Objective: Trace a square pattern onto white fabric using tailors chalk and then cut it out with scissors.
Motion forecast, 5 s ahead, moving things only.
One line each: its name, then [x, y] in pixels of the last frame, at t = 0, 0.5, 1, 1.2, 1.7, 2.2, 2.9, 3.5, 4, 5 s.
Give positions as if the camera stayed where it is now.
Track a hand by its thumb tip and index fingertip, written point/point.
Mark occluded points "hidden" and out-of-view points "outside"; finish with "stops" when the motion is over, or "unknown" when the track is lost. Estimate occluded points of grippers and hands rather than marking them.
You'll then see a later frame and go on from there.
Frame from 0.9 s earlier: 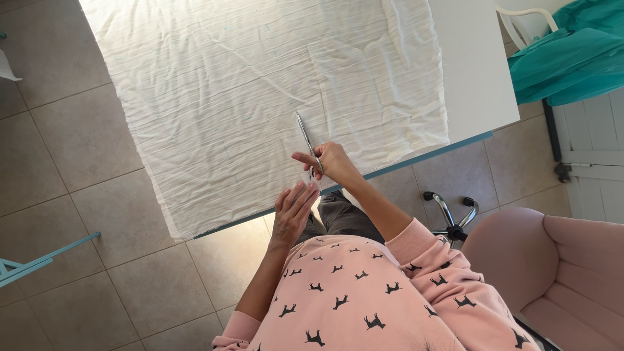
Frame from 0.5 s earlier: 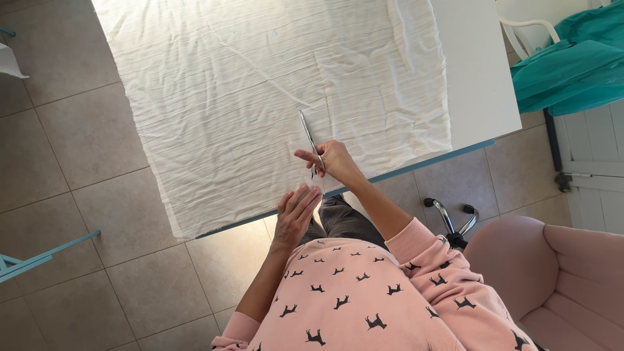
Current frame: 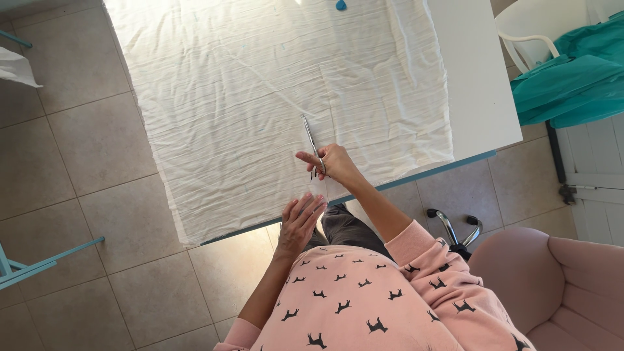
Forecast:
metal scissors: [314, 149] [310, 141] [309, 134] [310, 133] [307, 125] [305, 119] [307, 118] [304, 110] [299, 98] [294, 85]
left hand: [317, 212]/[328, 203] [317, 213]/[328, 204] [318, 213]/[328, 204] [318, 213]/[329, 204] [317, 214]/[329, 205] [318, 216]/[331, 203] [305, 171]/[316, 154] stops
right hand: [297, 155]/[310, 170] [293, 148]/[306, 164] [290, 141]/[303, 156] [291, 141]/[304, 155] [288, 132]/[301, 146] [286, 125]/[300, 140] [289, 129]/[302, 143] [286, 117]/[299, 132] [281, 106]/[294, 123] [272, 89]/[286, 108]

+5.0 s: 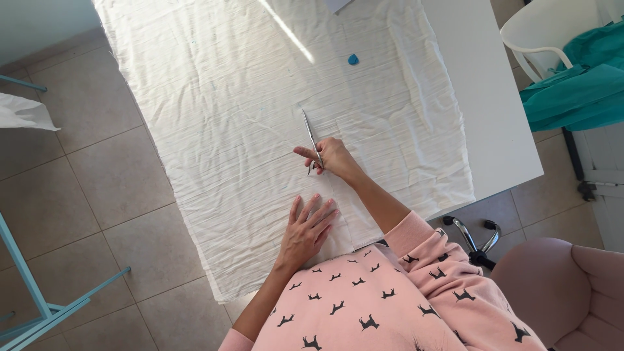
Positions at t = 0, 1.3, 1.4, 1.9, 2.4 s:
metal scissors: [314, 144] [307, 124] [305, 120] [302, 111] [301, 106]
right hand: [294, 152]/[308, 165] [287, 130]/[302, 145] [285, 126]/[300, 141] [282, 117]/[298, 133] [279, 113]/[296, 129]

